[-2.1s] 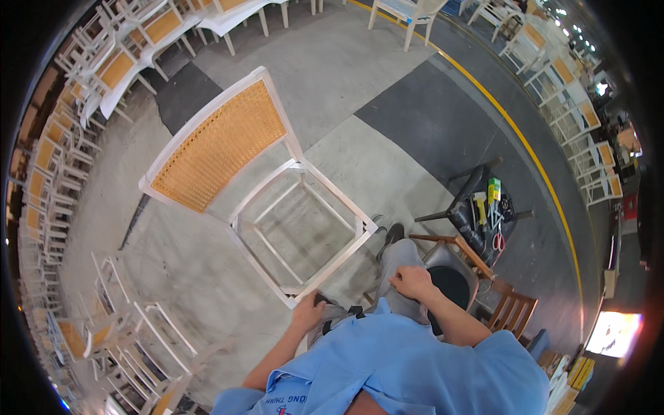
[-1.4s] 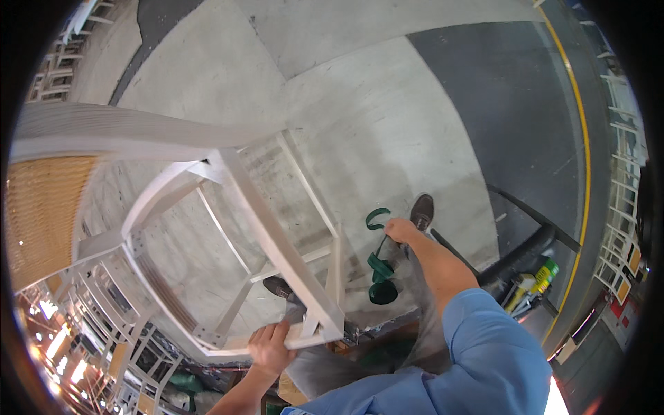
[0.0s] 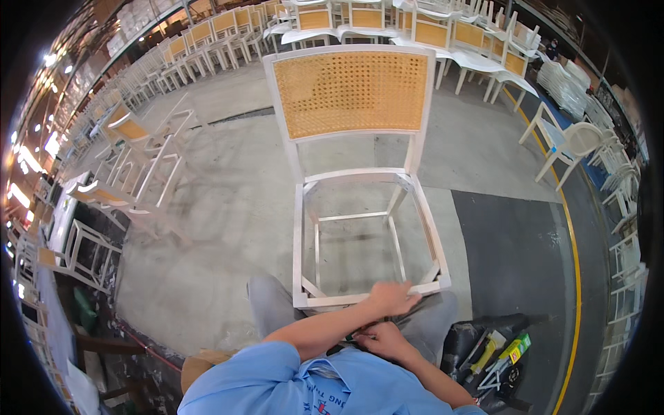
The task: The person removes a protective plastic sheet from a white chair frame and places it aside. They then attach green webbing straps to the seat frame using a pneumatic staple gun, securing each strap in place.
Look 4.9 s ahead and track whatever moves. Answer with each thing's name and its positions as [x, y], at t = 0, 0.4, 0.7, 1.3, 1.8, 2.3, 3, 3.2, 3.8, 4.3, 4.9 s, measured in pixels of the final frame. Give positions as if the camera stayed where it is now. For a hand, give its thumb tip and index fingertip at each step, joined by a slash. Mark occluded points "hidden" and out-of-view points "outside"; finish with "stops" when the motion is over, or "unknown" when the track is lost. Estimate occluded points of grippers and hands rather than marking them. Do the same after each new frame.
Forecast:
green webbing strap: hidden [363, 292] [354, 264] [473, 293] [373, 284] [369, 244] [352, 272] [346, 280] [341, 282] [334, 267] [336, 239]
left hand: [418, 298]/[406, 288] [332, 258]/[341, 256] [346, 297]/[352, 269] [381, 304]/[379, 292] [370, 292]/[379, 293] [357, 309]/[366, 298] [350, 277]/[360, 278] [339, 275]/[344, 274] [334, 269]/[335, 269] [328, 241]/[324, 236] [325, 191]/[315, 176]
right hand: [358, 341]/[359, 339] [373, 306]/[367, 307] [372, 264]/[364, 264] [565, 267]/[580, 209] [388, 271]/[375, 279] [365, 258]/[359, 255] [360, 256]/[361, 239] [355, 267]/[357, 254] [349, 268]/[346, 259] [337, 234]/[337, 230] [324, 175]/[326, 173]

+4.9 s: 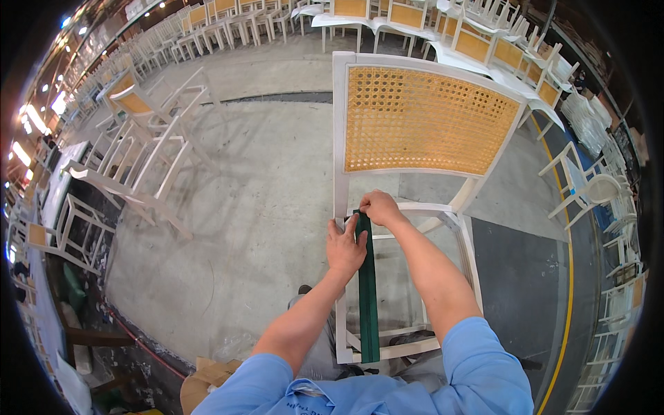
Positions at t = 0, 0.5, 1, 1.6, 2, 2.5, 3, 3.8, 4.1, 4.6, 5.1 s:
yellow pneumatic staple gun: [490, 388] [490, 388] [490, 388] [493, 389] [535, 340] [388, 228] [380, 224] [370, 225] [374, 225] [413, 246] [516, 389]
left hand: [363, 233]/[354, 213] [359, 231]/[351, 210] [348, 221]/[345, 201] [352, 226]/[349, 204] [356, 233]/[351, 209] [360, 237]/[356, 210] [362, 239]/[357, 211] [356, 232]/[355, 218] [356, 231]/[354, 218] [354, 229]/[351, 215] [367, 265]/[356, 245]
right hand: [361, 209]/[362, 206] [356, 208]/[357, 205] [450, 328]/[449, 323] [484, 388]/[492, 386] [533, 333]/[544, 316] [374, 207]/[378, 212] [366, 207]/[372, 213] [358, 211]/[364, 217] [362, 210]/[367, 216] [404, 226]/[407, 227] [517, 372]/[515, 373]

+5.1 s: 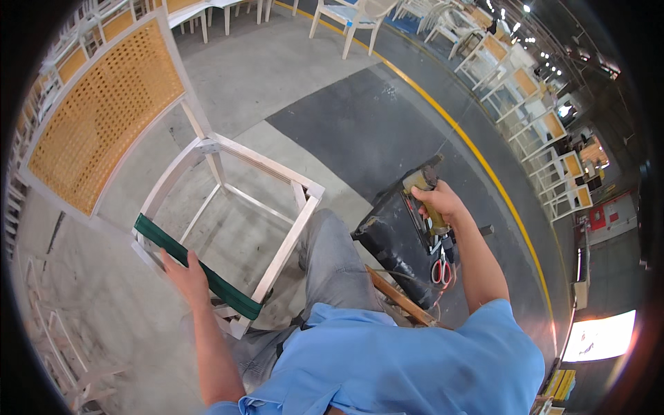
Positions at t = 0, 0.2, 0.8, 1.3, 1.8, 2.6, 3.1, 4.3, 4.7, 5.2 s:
green webbing strap: [197, 267] [199, 266] [209, 276] [200, 258] [197, 263] [189, 255] [194, 247] [201, 287] [181, 291] [184, 264]
yellow pneumatic staple gun: [425, 202] [411, 221] [406, 224] stops
left hand: [184, 250]/[166, 246] [196, 261]/[202, 260] [259, 306]/[267, 299] [253, 280]/[262, 276] [272, 306]/[274, 307] [254, 292]/[209, 269] [254, 292]/[209, 269] [245, 283]/[249, 294] [239, 278]/[243, 280] [233, 268]/[234, 268]
right hand: [408, 189]/[411, 190] [402, 206]/[400, 210] [386, 210]/[388, 199] [278, 259]/[276, 258] [256, 299]/[267, 294] [259, 271]/[262, 277] [231, 257]/[223, 265] [253, 293]/[255, 289] [230, 274]/[235, 282] [298, 264]/[297, 270]

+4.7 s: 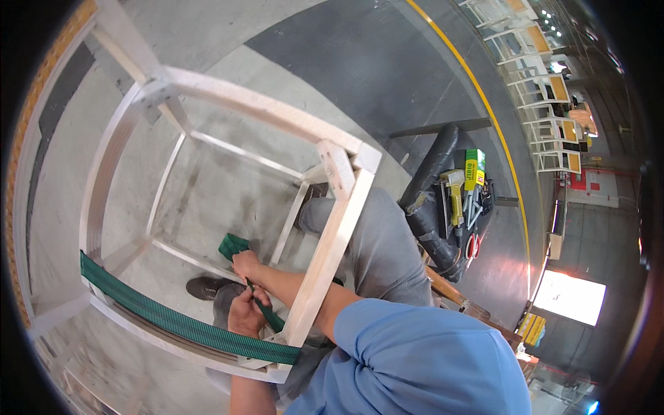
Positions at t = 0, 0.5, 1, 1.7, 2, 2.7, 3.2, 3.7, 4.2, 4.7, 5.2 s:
green webbing strap: [187, 327] [184, 309] [186, 313] [195, 276] [194, 268] [196, 260] [200, 277] [192, 292] [208, 353] [189, 320] [186, 321]
yellow pneumatic staple gun: [451, 200] [451, 200] [447, 198] [358, 346] [346, 353] [335, 362] [393, 352] [394, 345] [367, 350] [344, 355] [334, 355]
left hand: [249, 281]/[255, 284] [239, 272]/[241, 274] [229, 279]/[236, 277] [239, 268]/[241, 273] [249, 267]/[246, 276] [251, 268]/[245, 270] [239, 285]/[244, 280] [309, 320]/[290, 307] [305, 369]/[299, 363] [244, 343]/[260, 337] [243, 342]/[261, 337]
right hand: [228, 263]/[237, 271] [343, 277]/[339, 280] [445, 198]/[451, 187] [351, 362]/[328, 325] [338, 367]/[315, 331] [332, 374]/[312, 339] [378, 360]/[359, 320] [381, 357]/[358, 318] [358, 358]/[341, 332] [333, 363]/[332, 342] [327, 365]/[308, 329]

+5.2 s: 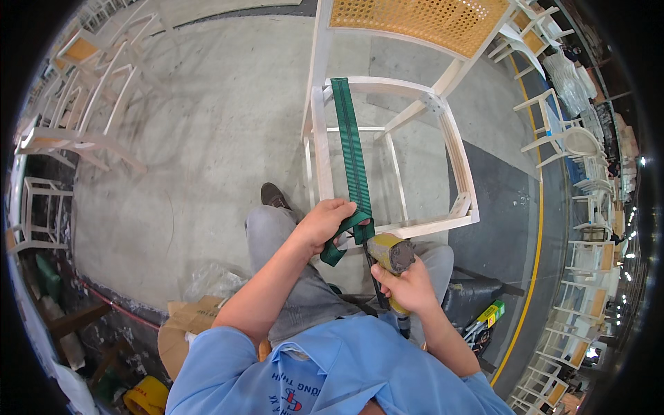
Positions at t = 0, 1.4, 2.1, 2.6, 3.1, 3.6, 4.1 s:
green webbing strap: [353, 159] [305, 156] [296, 161] [325, 163] [320, 161] [303, 153] [303, 153]
green webbing strap: hidden hidden hidden hidden hidden [372, 263] [376, 250]
yellow pneumatic staple gun: [389, 266] [475, 316] stops
red and white handled scissors: hidden [447, 357] [439, 361] [402, 268] [383, 261] [479, 287] [452, 366]
left hand: [354, 204]/[361, 217] [343, 223]/[351, 223] [324, 236]/[334, 242] [325, 240]/[334, 245] [323, 248]/[334, 252] [366, 271]/[370, 267] [360, 253]/[360, 244]
right hand: [374, 270]/[382, 246] [464, 322]/[459, 323] [436, 360]/[448, 355] [395, 282]/[402, 258] [375, 259]/[372, 241] [438, 281]/[454, 272] [439, 353]/[445, 352]

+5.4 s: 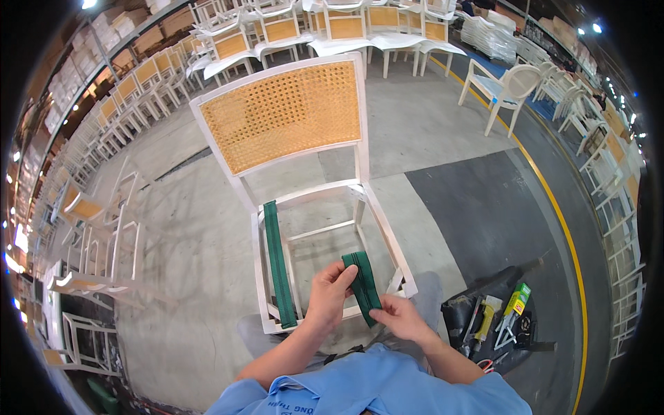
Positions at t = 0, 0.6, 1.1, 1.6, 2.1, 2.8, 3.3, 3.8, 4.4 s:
green webbing strap: [362, 286] [367, 287] [368, 290] [365, 247] [366, 244] [368, 246] [364, 254] [377, 249] [370, 245]
yellow pneumatic staple gun: [483, 319] [483, 319] [483, 319] [483, 319] [483, 319] [483, 319] [483, 319] [499, 315] [465, 241]
left hand: [352, 267]/[358, 266] [359, 274]/[362, 273] [364, 277]/[358, 269] [343, 196]/[341, 197] [341, 185]/[337, 186] [340, 197]/[340, 185] [337, 204]/[338, 184] [344, 200]/[346, 181] [343, 203]/[345, 183]
right hand: [373, 310]/[370, 305] [377, 279]/[376, 267] [376, 274]/[375, 268] [376, 277]/[377, 259] [370, 225]/[373, 211] [351, 198]/[350, 183] [445, 224]/[447, 218] [485, 321]/[491, 319] [470, 236]/[472, 236]

